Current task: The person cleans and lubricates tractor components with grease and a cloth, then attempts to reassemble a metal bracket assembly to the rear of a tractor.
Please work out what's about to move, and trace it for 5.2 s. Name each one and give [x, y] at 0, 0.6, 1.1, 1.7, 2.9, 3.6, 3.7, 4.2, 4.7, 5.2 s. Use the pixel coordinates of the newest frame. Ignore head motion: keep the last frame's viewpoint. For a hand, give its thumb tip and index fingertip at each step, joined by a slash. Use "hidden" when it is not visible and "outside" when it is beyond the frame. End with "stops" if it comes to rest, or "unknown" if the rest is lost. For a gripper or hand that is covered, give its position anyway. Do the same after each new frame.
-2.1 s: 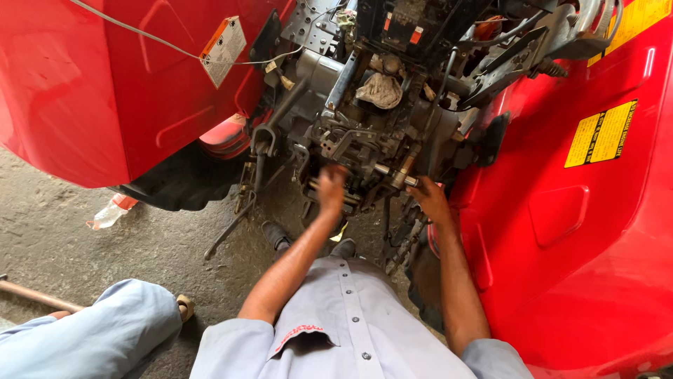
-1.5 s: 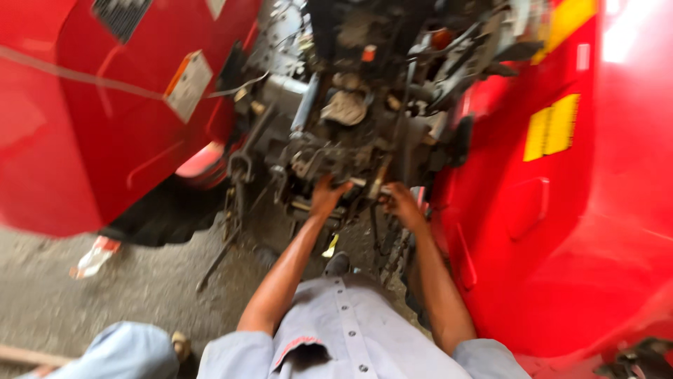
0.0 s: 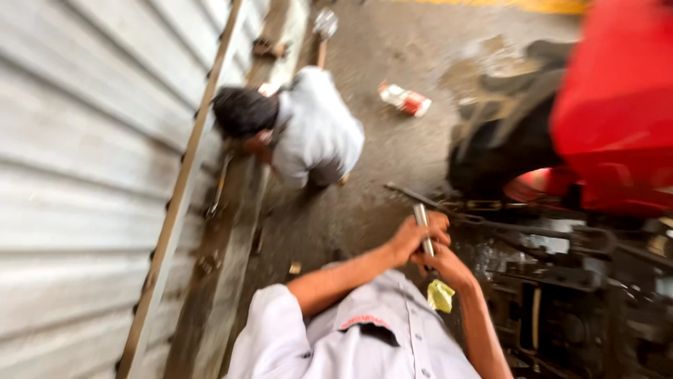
cylindrical metal pin: [424, 232] [388, 228] [398, 203] [331, 244] [457, 144] [440, 95] [432, 81] [417, 74] [384, 36] [367, 13]
left hand: [436, 227]/[439, 224] [378, 213]/[378, 213] [412, 215]/[412, 227] [346, 240]/[346, 246] [372, 170]/[374, 172] [442, 84]/[447, 90] [436, 73]/[440, 80] [417, 68]/[421, 72] [389, 31]/[389, 37] [370, 3]/[370, 8]
right hand: [415, 260]/[417, 261] [389, 235]/[391, 235] [405, 189]/[391, 195] [310, 246]/[309, 241] [499, 108]/[485, 117] [484, 75]/[477, 74] [486, 71]/[481, 68] [489, 65]/[486, 65] [480, 5]/[476, 7] outside

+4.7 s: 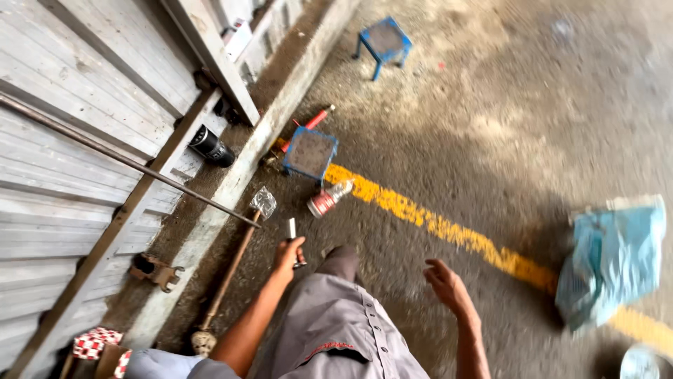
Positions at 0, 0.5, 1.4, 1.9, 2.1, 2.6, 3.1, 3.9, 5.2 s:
cylindrical metal pin: [293, 240] [280, 207] [240, 215] [247, 224] [250, 228] [307, 237] [362, 245] hidden outside
white grease tub: hidden outside outside outside [221, 22] [304, 149] [253, 172] outside outside
round white tub lid: hidden outside outside outside [219, 21] [305, 147] [252, 167] outside outside
left hand: [304, 238]/[301, 243] [294, 194]/[290, 200] [244, 199]/[243, 214] [261, 178]/[260, 190] [271, 175]/[269, 185] [341, 235]/[344, 248] [350, 232]/[355, 242] [279, 352]/[294, 345] outside
right hand: [428, 272]/[428, 262] [389, 217]/[388, 208] [283, 59]/[290, 58] [260, 12]/[268, 13] [252, 63]/[260, 62] [316, 159]/[316, 160] [256, 170]/[253, 169] [143, 335]/[150, 339] outside

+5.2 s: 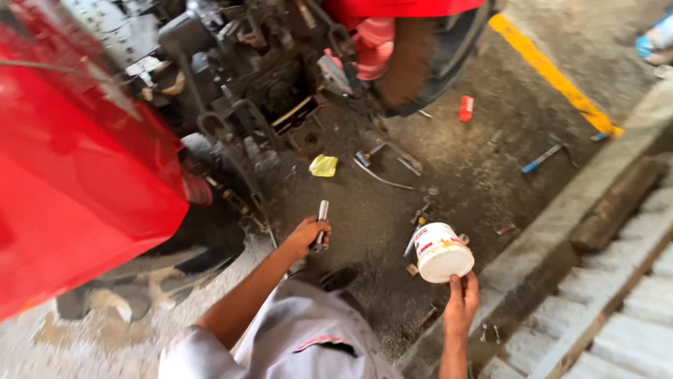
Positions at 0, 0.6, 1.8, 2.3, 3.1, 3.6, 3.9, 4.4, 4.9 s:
cylindrical metal pin: [321, 223] [290, 110] [287, 67] [289, 71] hidden hidden hidden hidden hidden
white grease tub: [442, 252] [355, 122] [351, 53] [360, 56] [303, 2] outside outside outside [277, 1]
round white tub lid: [447, 263] [373, 125] [359, 46] [369, 50] [321, 4] outside outside outside outside
left hand: [328, 225]/[327, 224] [310, 115]/[314, 112] [310, 95]/[296, 93] [311, 101]/[297, 101] [283, 5]/[280, 8] [278, 13]/[258, 11] [287, 6]/[260, 3] outside [255, 26]/[263, 18]
right hand: [455, 277]/[461, 266] [381, 129]/[373, 120] [371, 51]/[370, 51] [381, 50]/[376, 53] [322, 1]/[312, 5] outside outside outside outside

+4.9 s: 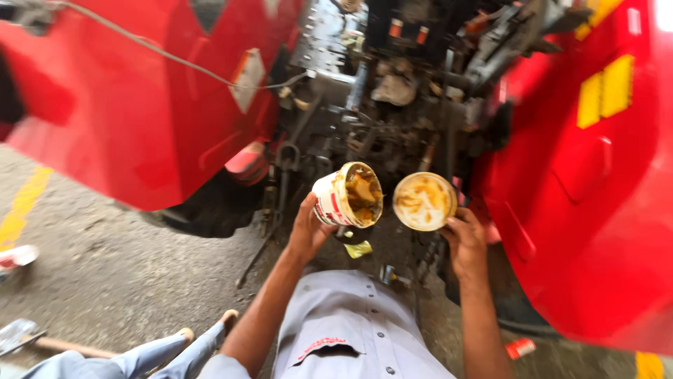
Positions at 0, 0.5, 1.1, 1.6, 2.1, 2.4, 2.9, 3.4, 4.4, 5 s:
white grease tub: [348, 196] [280, 167] [255, 127] [229, 93] [153, 28] outside outside hidden hidden hidden
round white tub lid: [425, 201] [336, 139] outside outside outside outside outside outside hidden hidden
dirty white cloth: [393, 87] [393, 87] [393, 87] [393, 87] [393, 87] [393, 87] [393, 87] [393, 87] [388, 180] [358, 197]
left hand: [311, 194]/[335, 184] [242, 178]/[273, 160] [218, 130]/[254, 117] [184, 98]/[227, 82] [140, 70]/[193, 48] [168, 89]/[209, 78] [246, 94]/[267, 97] [361, 99]/[363, 92] [410, 154]/[416, 152] [374, 175]/[379, 175]
right hand: [451, 218]/[446, 209] [361, 152]/[356, 145] outside outside outside outside outside [363, 69]/[361, 64] [384, 199]/[393, 182] [375, 211]/[379, 191]

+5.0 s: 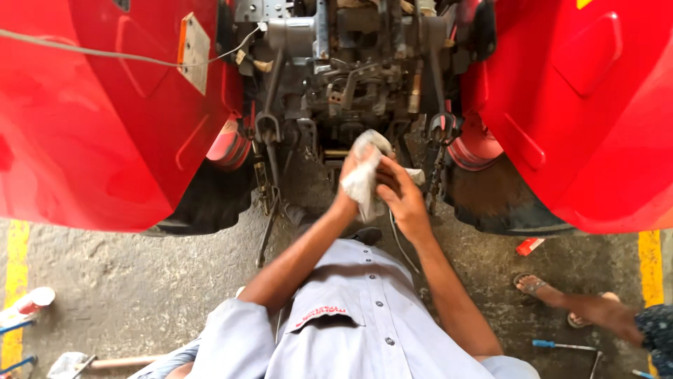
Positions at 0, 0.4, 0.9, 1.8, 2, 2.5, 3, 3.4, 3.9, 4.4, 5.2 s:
cylindrical metal pin: [341, 159] [341, 159] [341, 159] [349, 181] [342, 200] [402, 297] [453, 298] [567, 319] outside outside outside
dirty white cloth: [364, 172] [334, 173] [313, 158] [280, 251] [273, 236] [371, 259] [381, 257] [390, 257] [533, 372] [601, 331] [657, 289]
left hand: [375, 149]/[380, 146] [331, 159]/[339, 150] [300, 147]/[314, 145] [289, 217]/[292, 206] [299, 209]/[305, 200] [406, 246]/[406, 257] [411, 255]/[421, 242] [440, 244]/[446, 239] outside outside outside
right hand: [387, 188]/[385, 164] [348, 193]/[349, 169] [318, 179]/[316, 164] [341, 194]/[355, 189] [336, 218]/[340, 218] [405, 305]/[410, 312] [474, 334]/[460, 328] [556, 356]/[552, 350] outside outside outside

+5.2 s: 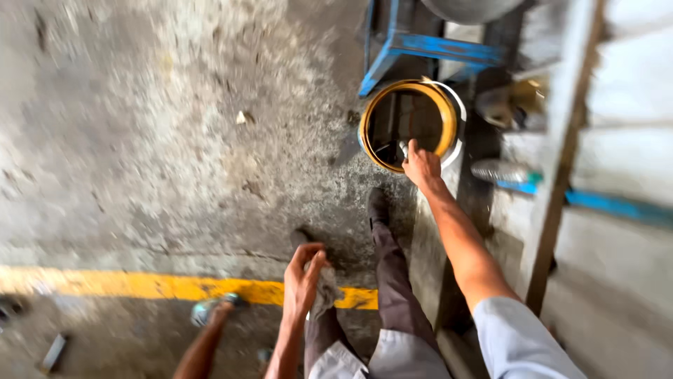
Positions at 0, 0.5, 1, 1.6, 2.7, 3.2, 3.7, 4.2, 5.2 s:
cylindrical metal pin: [405, 151] [399, 130] [444, 161] [483, 145] [487, 106] [467, 130] [472, 120] [449, 107] outside
dirty white cloth: [324, 290] [324, 273] [324, 267] [326, 275] [332, 278] [328, 272] [311, 319] [335, 363] outside
left hand: [321, 253]/[321, 247] [321, 238]/[318, 234] [315, 235]/[313, 230] [310, 238]/[307, 231] [319, 235]/[314, 228] [310, 244]/[303, 236] [283, 290]/[277, 283] [302, 357]/[298, 348] outside
right hand: [407, 158]/[413, 142] [401, 135]/[405, 126] [458, 166]/[468, 160] [510, 162]/[506, 163] [495, 132]/[476, 127] [473, 124]/[481, 116] [476, 118]/[492, 111] [449, 113]/[446, 116] outside

